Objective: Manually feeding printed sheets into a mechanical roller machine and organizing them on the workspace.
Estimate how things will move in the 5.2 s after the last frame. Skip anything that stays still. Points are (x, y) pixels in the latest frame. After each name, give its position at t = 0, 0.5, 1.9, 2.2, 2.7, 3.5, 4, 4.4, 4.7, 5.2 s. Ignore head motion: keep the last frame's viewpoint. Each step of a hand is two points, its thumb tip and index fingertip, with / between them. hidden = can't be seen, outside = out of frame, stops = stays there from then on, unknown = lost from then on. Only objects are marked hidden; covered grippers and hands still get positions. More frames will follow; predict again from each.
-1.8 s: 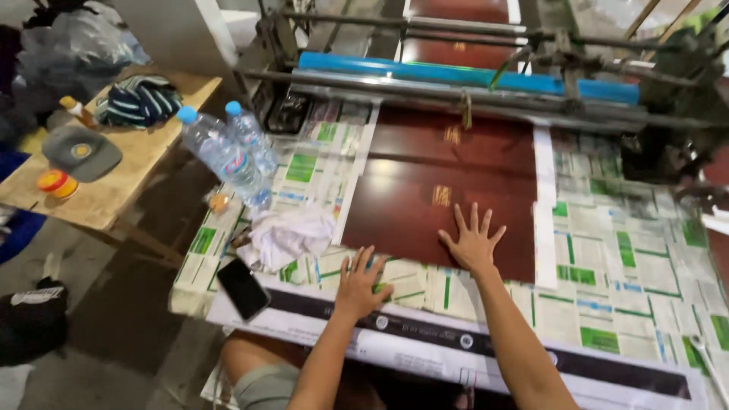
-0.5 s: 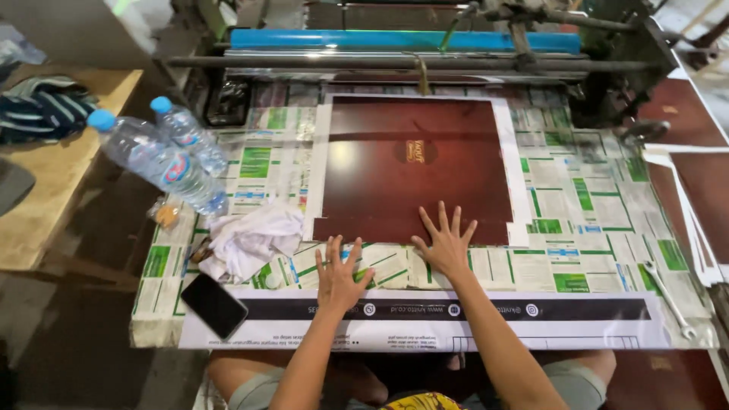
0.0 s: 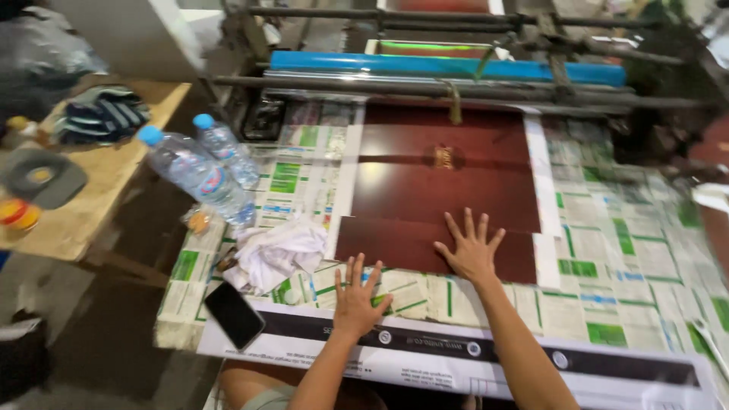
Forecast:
maroon printed sheet: (439, 245) (439, 245) (408, 191) (427, 165) (442, 134) (442, 134) (442, 134) (442, 134) hidden hidden
maroon printed sheet: hidden hidden hidden (424, 242) (424, 242) (442, 200) (441, 188) (447, 174) (446, 149) (446, 149)
right hand: (436, 245)/(449, 212) (439, 213)/(451, 183) (436, 269)/(447, 241) (435, 249)/(450, 220) (436, 223)/(451, 194) (450, 271)/(445, 242) (443, 273)/(449, 248) (438, 267)/(452, 237) (441, 248)/(453, 218) (441, 235)/(453, 205)

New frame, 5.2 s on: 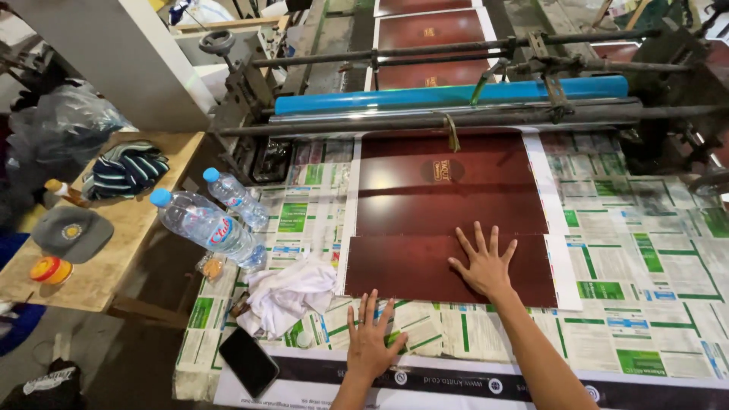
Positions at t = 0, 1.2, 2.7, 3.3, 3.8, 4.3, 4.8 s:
maroon printed sheet: (447, 264) (443, 226) (442, 158) (442, 158) (442, 158) hidden hidden
maroon printed sheet: hidden hidden (455, 256) (445, 226) (443, 240) (428, 227) (418, 183)
left hand: (405, 334)/(389, 299) (392, 327)/(382, 300) (413, 328)/(399, 292) (405, 332)/(394, 297) stops
right hand: (449, 261)/(458, 229) (449, 284)/(443, 269) (452, 256)/(461, 222) (438, 303)/(449, 262) (468, 292)/(458, 272) (456, 301)/(468, 268) (446, 264)/(459, 232)

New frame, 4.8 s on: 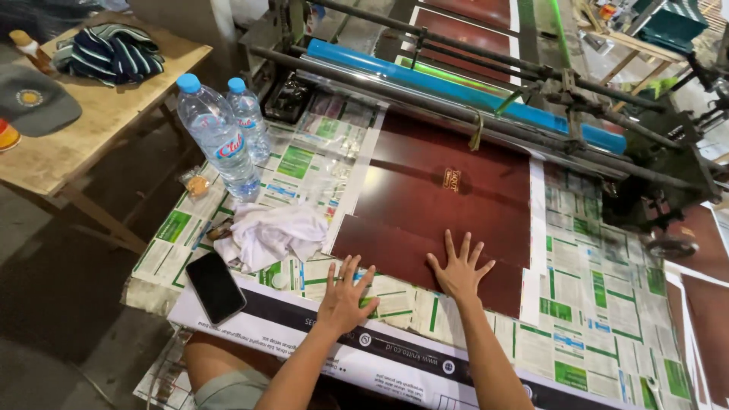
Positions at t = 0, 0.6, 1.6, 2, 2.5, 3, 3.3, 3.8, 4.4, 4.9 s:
maroon printed sheet: (427, 262) (427, 262) (441, 223) (448, 216) (479, 167) (479, 167) (479, 167) (479, 167) hidden hidden
maroon printed sheet: hidden hidden hidden hidden (461, 250) (461, 250) (461, 250) (487, 258) (471, 241) (494, 234)
left hand: (377, 299)/(371, 266) (381, 301)/(373, 264) (382, 304)/(377, 272) (382, 300)/(377, 267) (382, 300)/(378, 268) (384, 302)/(381, 269) (380, 302)/(377, 270) (374, 306)/(370, 291) (380, 308)/(381, 284) (383, 311)/(386, 294)
right hand: (427, 256)/(448, 231) (429, 231)/(449, 206) (452, 274)/(448, 257) (426, 297)/(438, 271) (426, 267)/(443, 240) (431, 244)/(448, 218) (422, 247)/(443, 219) (424, 306)/(430, 267) (468, 281)/(460, 268) (477, 273)/(472, 261)

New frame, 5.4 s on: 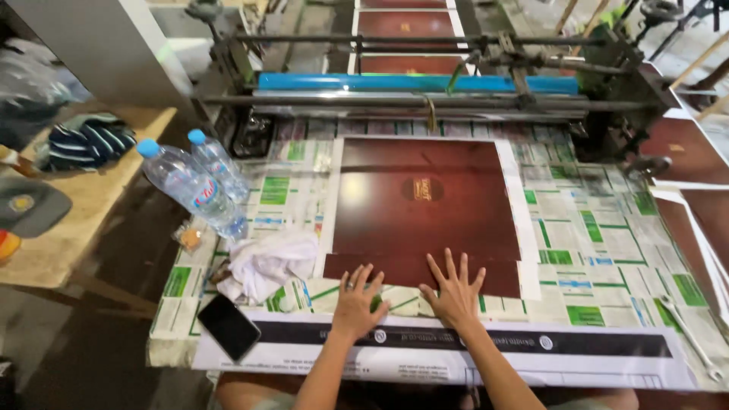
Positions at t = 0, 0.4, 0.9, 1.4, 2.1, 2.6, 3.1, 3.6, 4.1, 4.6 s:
maroon printed sheet: (423, 189) (422, 166) (416, 139) (416, 139) (416, 139) hidden hidden hidden hidden hidden
maroon printed sheet: hidden (401, 219) (401, 219) (399, 232) (446, 222) (424, 190) (417, 160) (417, 145) stops
left hand: (387, 301)/(379, 271) (388, 298)/(381, 268) (387, 299)/(380, 270) (387, 303)/(383, 276) (391, 331)/(389, 320) (396, 295)/(383, 261) (394, 288)/(380, 255) (393, 292)/(379, 259) (394, 292)/(381, 259) (390, 294)/(387, 284)
right hand: (419, 283)/(426, 253) (421, 256)/(434, 225) (418, 222)/(431, 193) (421, 287)/(428, 250) (433, 280)/(435, 258) (429, 265)/(429, 241) (419, 243)/(430, 214) (415, 228)/(427, 199) (416, 221)/(430, 191) (418, 277)/(421, 241)

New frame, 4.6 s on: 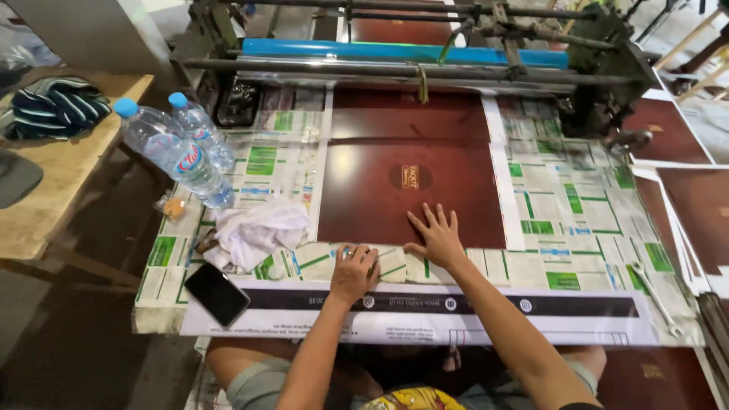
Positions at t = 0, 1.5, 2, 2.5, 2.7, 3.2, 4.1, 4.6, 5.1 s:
maroon printed sheet: (410, 177) (402, 128) (402, 96) (402, 96) (402, 96) (402, 96) hidden hidden hidden
maroon printed sheet: hidden (404, 206) (404, 206) (404, 206) (409, 172) (412, 174) (413, 185) (415, 210) (415, 162)
left hand: (377, 260)/(375, 250) (387, 262)/(379, 236) (386, 264)/(379, 236) (383, 266)/(376, 237) (383, 266)/(377, 241) (383, 269)/(385, 252) (385, 275)/(388, 263) (393, 292)/(383, 258) (389, 265)/(386, 238)
right hand: (405, 245)/(409, 209) (409, 227)/(419, 197) (405, 206)/(417, 177) (399, 205)/(411, 172) (400, 243)/(407, 203) (415, 236)/(416, 205) (416, 258)/(419, 223) (418, 296)/(415, 254) (431, 228)/(426, 210)

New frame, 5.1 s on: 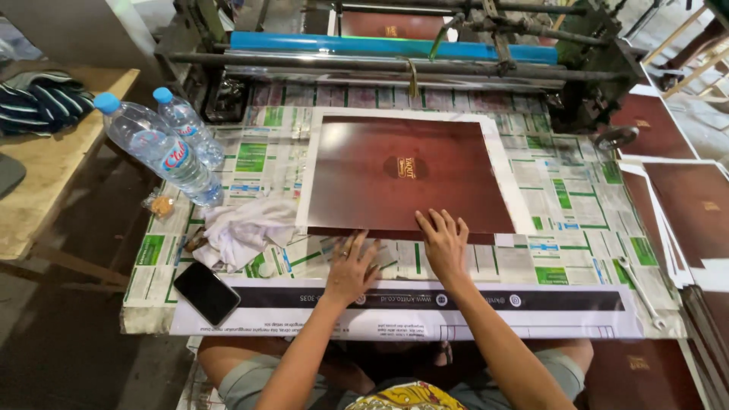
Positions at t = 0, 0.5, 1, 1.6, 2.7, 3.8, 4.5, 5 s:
maroon printed sheet: (406, 167) (386, 100) (386, 100) (386, 100) hidden hidden hidden hidden
maroon printed sheet: (402, 129) (402, 129) (402, 129) (398, 177) (407, 222) (389, 100) stops
left hand: (380, 268)/(378, 241) (377, 265)/(368, 232) (375, 264)/(367, 232) (373, 268)/(372, 260) (373, 292)/(365, 266) (375, 260)/(364, 230) (369, 267)/(374, 262) (366, 257)/(383, 249)
right hand: (423, 230)/(417, 212) (401, 209)/(409, 180) (394, 192)/(406, 161) (396, 252)/(397, 211) (428, 296)/(417, 264) (398, 186)/(407, 159) (393, 172)/(405, 146) (385, 129)/(396, 106)

